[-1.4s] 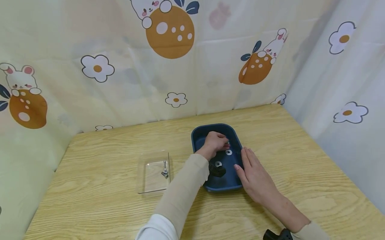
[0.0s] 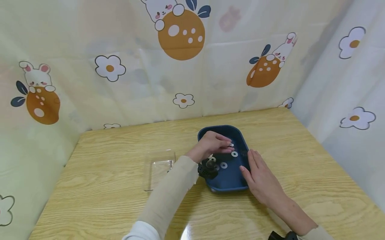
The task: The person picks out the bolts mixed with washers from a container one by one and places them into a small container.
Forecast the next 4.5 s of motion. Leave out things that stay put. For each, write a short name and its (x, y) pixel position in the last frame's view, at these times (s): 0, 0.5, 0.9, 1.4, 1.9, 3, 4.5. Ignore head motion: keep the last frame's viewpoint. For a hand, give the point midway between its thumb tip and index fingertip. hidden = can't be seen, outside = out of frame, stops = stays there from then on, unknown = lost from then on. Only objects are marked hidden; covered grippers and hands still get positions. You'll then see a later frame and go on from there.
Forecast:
silver hex bolt: (232, 145) (221, 144) (207, 144) (188, 148) (169, 155) (167, 164) (157, 175)
left hand: (236, 141) (226, 140) (212, 141) (194, 143) (175, 150) (173, 161) (177, 159)
right hand: (249, 158) (245, 155) (232, 154) (216, 155) (194, 161) (178, 169) (179, 170)

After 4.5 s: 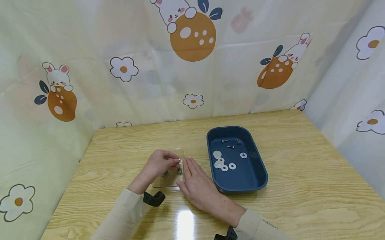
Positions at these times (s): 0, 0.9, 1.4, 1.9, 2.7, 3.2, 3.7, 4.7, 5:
slim silver bolt: (231, 147) (231, 147) (231, 147) (231, 147) (231, 147) (231, 147) (236, 146) (249, 149) (251, 152)
left hand: (186, 158) (196, 146) (210, 140) (226, 137) (235, 136) (236, 140) (240, 144) (253, 147) (256, 150)
right hand: (187, 169) (209, 158) (226, 156) (248, 154) (260, 157) (261, 157) unknown

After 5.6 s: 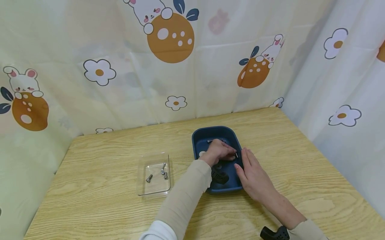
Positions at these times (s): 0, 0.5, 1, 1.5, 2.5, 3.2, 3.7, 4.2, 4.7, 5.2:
slim silver bolt: (236, 155) (235, 155) (232, 149) (225, 148) (195, 154) (174, 158) (158, 162) (154, 171) (160, 172) (165, 186)
left hand: (240, 150) (240, 149) (238, 145) (231, 143) (203, 148) (182, 154) (166, 158) (161, 166) (166, 169) (165, 159)

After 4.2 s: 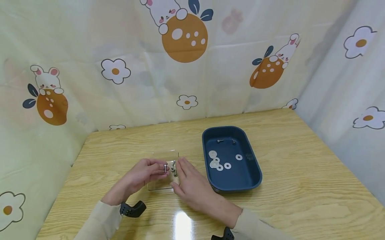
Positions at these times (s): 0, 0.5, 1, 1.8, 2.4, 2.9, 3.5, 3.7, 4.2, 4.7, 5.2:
slim silver bolt: (165, 168) (171, 169) (175, 184) stops
small metal bolt: (234, 141) (234, 141) (234, 141) (234, 141) (234, 141) (234, 141) (234, 141) (234, 141) (239, 143) (242, 147) (244, 148)
left hand: (172, 163) (176, 167) (175, 157) (195, 144) (215, 137) (230, 134) (236, 138) (236, 138) (243, 140) (247, 144) (249, 147)
right hand: (181, 170) (182, 169) (184, 169) (215, 158) (244, 153) unknown

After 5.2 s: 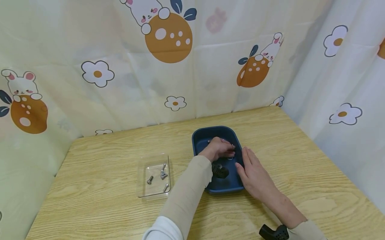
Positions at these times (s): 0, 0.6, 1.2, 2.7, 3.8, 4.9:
small metal bolt: (233, 147) (230, 147) (225, 143) (188, 150) (159, 165) (164, 166)
left hand: (239, 146) (237, 143) (233, 140) (197, 144) (169, 158) (169, 162)

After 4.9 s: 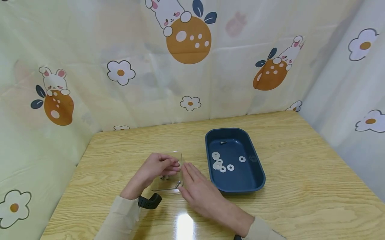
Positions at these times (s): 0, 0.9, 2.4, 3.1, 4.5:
small dark metal bolt: (223, 143) (223, 143) (223, 143) (218, 142) (210, 149)
left hand: (183, 160) (200, 154) (223, 168) unknown
right hand: (187, 174) (211, 160) (234, 140) (230, 136) (215, 143)

